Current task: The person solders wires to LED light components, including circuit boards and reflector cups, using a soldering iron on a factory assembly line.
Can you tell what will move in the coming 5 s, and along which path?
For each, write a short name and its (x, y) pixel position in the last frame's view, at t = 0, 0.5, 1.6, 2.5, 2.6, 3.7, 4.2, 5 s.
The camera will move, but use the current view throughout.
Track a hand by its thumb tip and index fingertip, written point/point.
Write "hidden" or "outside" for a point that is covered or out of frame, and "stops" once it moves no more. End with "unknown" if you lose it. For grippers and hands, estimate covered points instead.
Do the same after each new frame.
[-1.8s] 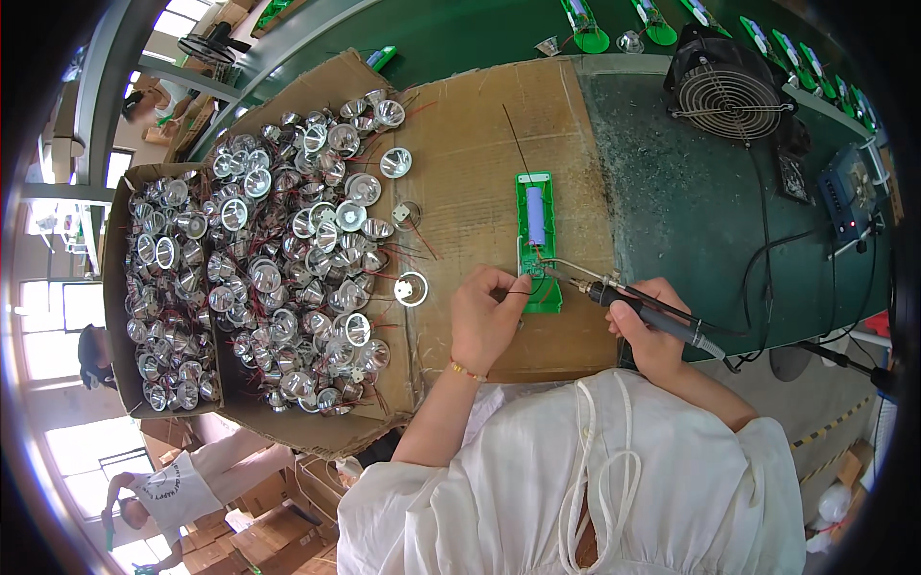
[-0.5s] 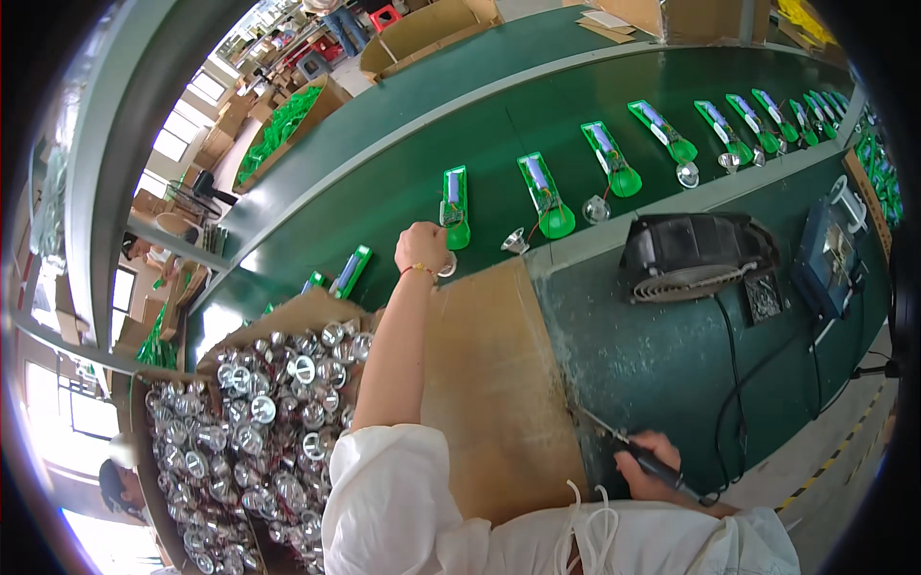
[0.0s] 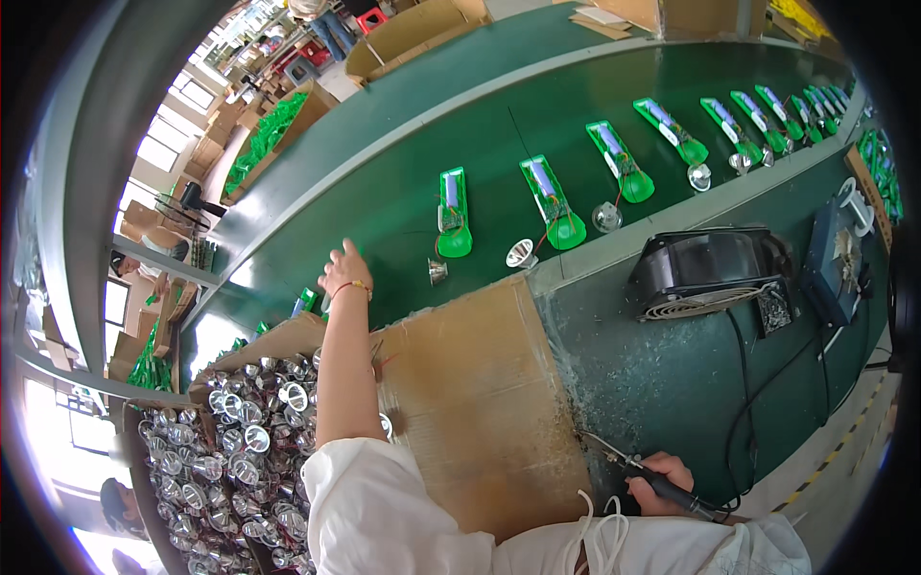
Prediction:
soldering iron: (662, 484) (669, 462) (672, 409) (638, 514) (639, 515) (642, 519) (641, 519) (634, 513)
green lamp housing with battery: (407, 377) (487, 454) (516, 474) stops
silver reflector cup with wires: (401, 483) (401, 483) (379, 481) hidden hidden (517, 544) (518, 548) (529, 538)
left hand: (358, 261)/(348, 240) (501, 411)/(464, 383) (420, 462)/(417, 456) (517, 503)/(514, 503) (521, 505)/(517, 506) (519, 504)/(514, 505) (518, 515)/(516, 512) (524, 500)/(519, 505)
right hand: (632, 478)/(644, 466) (642, 452)/(648, 444) (657, 409)/(653, 399) (603, 512)/(613, 500) (604, 513)/(614, 500) (614, 517)/(622, 506) (613, 516)/(621, 505) (599, 509)/(610, 499)

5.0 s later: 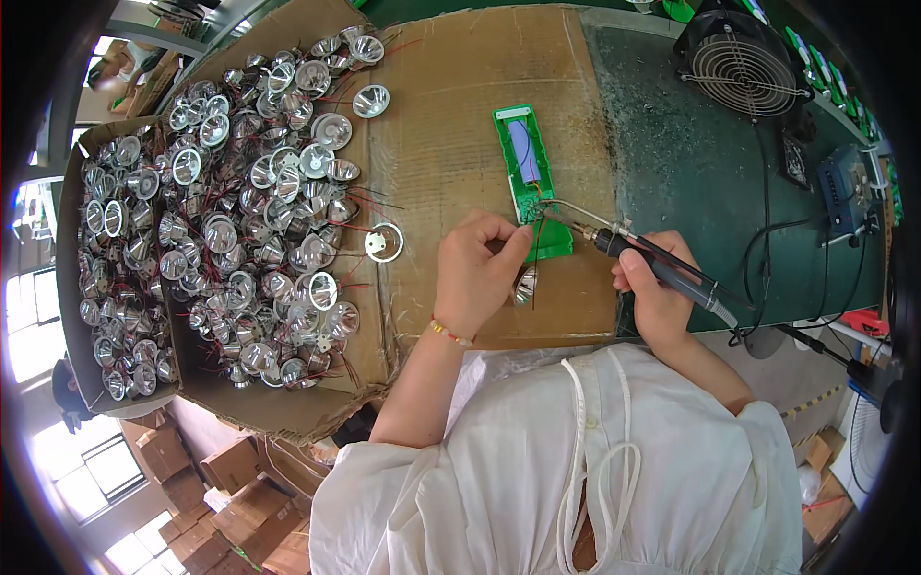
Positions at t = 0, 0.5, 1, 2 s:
soldering iron: (662, 270) (666, 265) (698, 270) (693, 233)
silver reflector cup with wires: (524, 285) (521, 282) (495, 297) (495, 297)
left hand: (525, 229)/(515, 240) (523, 226)/(515, 235) (480, 218)/(487, 232) (538, 329)/(496, 269)
right hand: (624, 250)/(632, 248) (634, 247)/(639, 242) (666, 240)/(670, 239) (676, 213)/(677, 206)

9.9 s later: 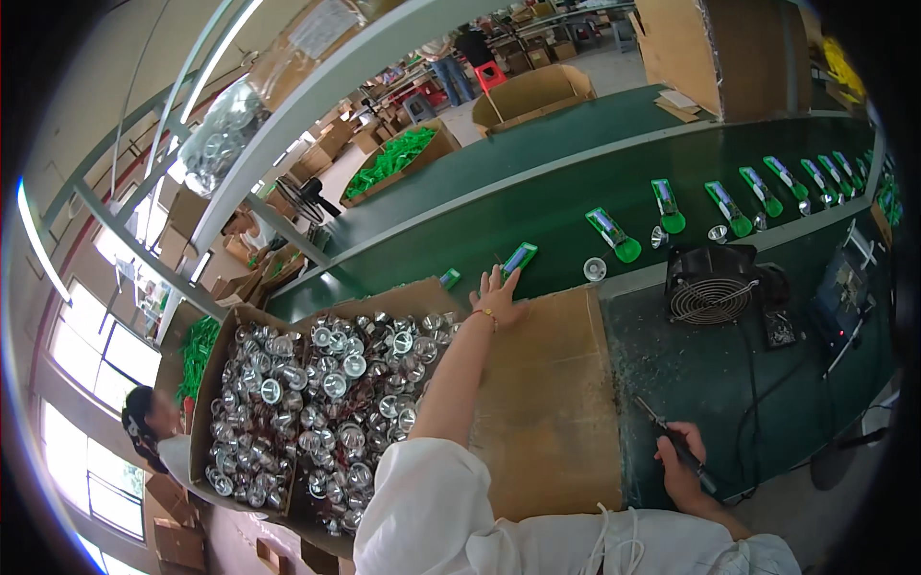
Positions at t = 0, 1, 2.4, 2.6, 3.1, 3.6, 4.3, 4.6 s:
soldering iron: (681, 448) (683, 443) (657, 474) (660, 477) stops
green lamp housing with battery: (514, 264) (572, 425) (579, 419) stops
left hand: (525, 302)/(510, 265) (578, 445)/(566, 400) (558, 461)/(556, 459) (569, 457)/(565, 457) (571, 454)/(564, 457) (570, 452)/(563, 457) (566, 456)/(561, 456) (555, 459)/(553, 448)
right hand: (662, 438)/(668, 425) (665, 433)/(668, 422) (630, 474)/(639, 461) (636, 471)/(645, 463) stops

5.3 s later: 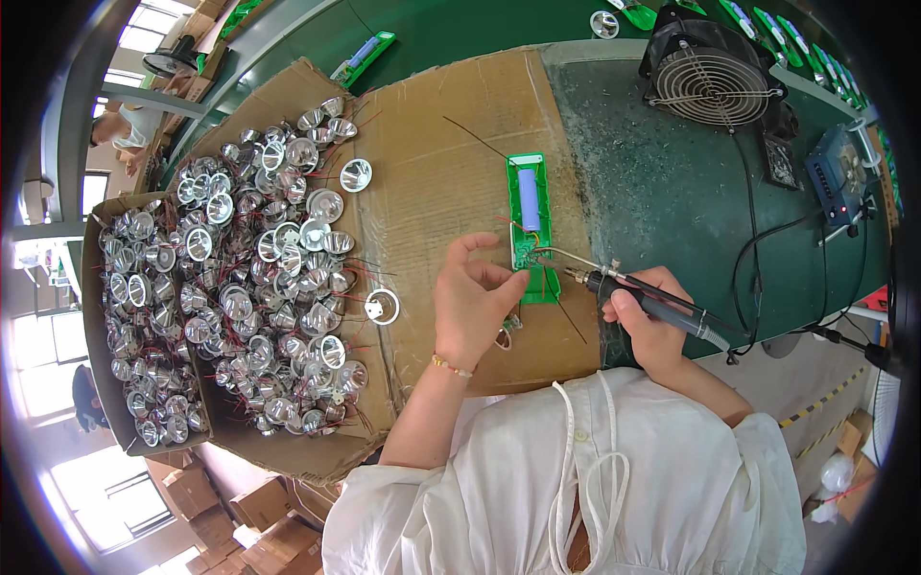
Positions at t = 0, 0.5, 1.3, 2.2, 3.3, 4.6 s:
soldering iron: (652, 303) (652, 299) (679, 278) (669, 291) (680, 272) (639, 304)
green lamp housing with battery: (532, 227) (532, 227) (528, 173) outside stops
green lamp housing with battery: (364, 57) (364, 57) (364, 57) (445, 77) (508, 229) (508, 229)
silver reflector cup with wires: (505, 335) (505, 328) (537, 275) (493, 33) stops
silver reflector cup with wires: (355, 175) (355, 175) (355, 175) (355, 175) (432, 211) (460, 288)
left hand: (522, 270)/(493, 241) (521, 267)/(491, 240) (503, 220)/(501, 225) (445, 101)/(417, 67) (450, 206)/(417, 212) (484, 265)/(478, 268)
right hand: (617, 291)/(622, 285) (619, 285)/(623, 281) (650, 259)/(655, 259) (632, 271)/(644, 267) (650, 246)/(652, 246) (596, 297)/(607, 287)

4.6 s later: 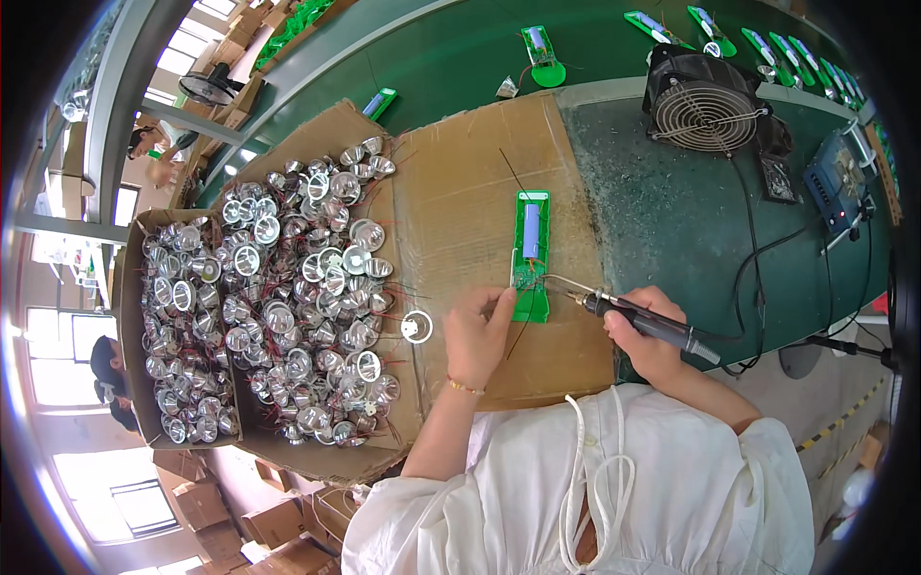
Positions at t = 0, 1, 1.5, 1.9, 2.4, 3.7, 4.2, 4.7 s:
soldering iron: (648, 321) (641, 318) (643, 320) (640, 322) (659, 319) (682, 317) (687, 290) (687, 290)
green lamp housing with battery: (377, 105) (377, 105) (377, 105) (377, 105) (377, 105) (410, 84) (536, 256) (537, 257)
silver reflector cup with wires: (488, 309) (491, 309) (489, 312) (492, 315) (493, 312) (471, 97) stops
left hand: (509, 290)/(504, 293) (511, 289)/(505, 298) (516, 296)/(509, 297) (520, 300)/(513, 298) (520, 296)/(514, 298) (424, 87)/(403, 57) (539, 269)/(496, 235) (396, 274)/(389, 270)
right hand: (609, 316)/(619, 307) (611, 307)/(619, 302) (612, 309)/(621, 306) (606, 312)/(616, 309) (627, 308)/(635, 304) (645, 307)/(659, 298) (659, 273)/(665, 271) (661, 273)/(666, 271)

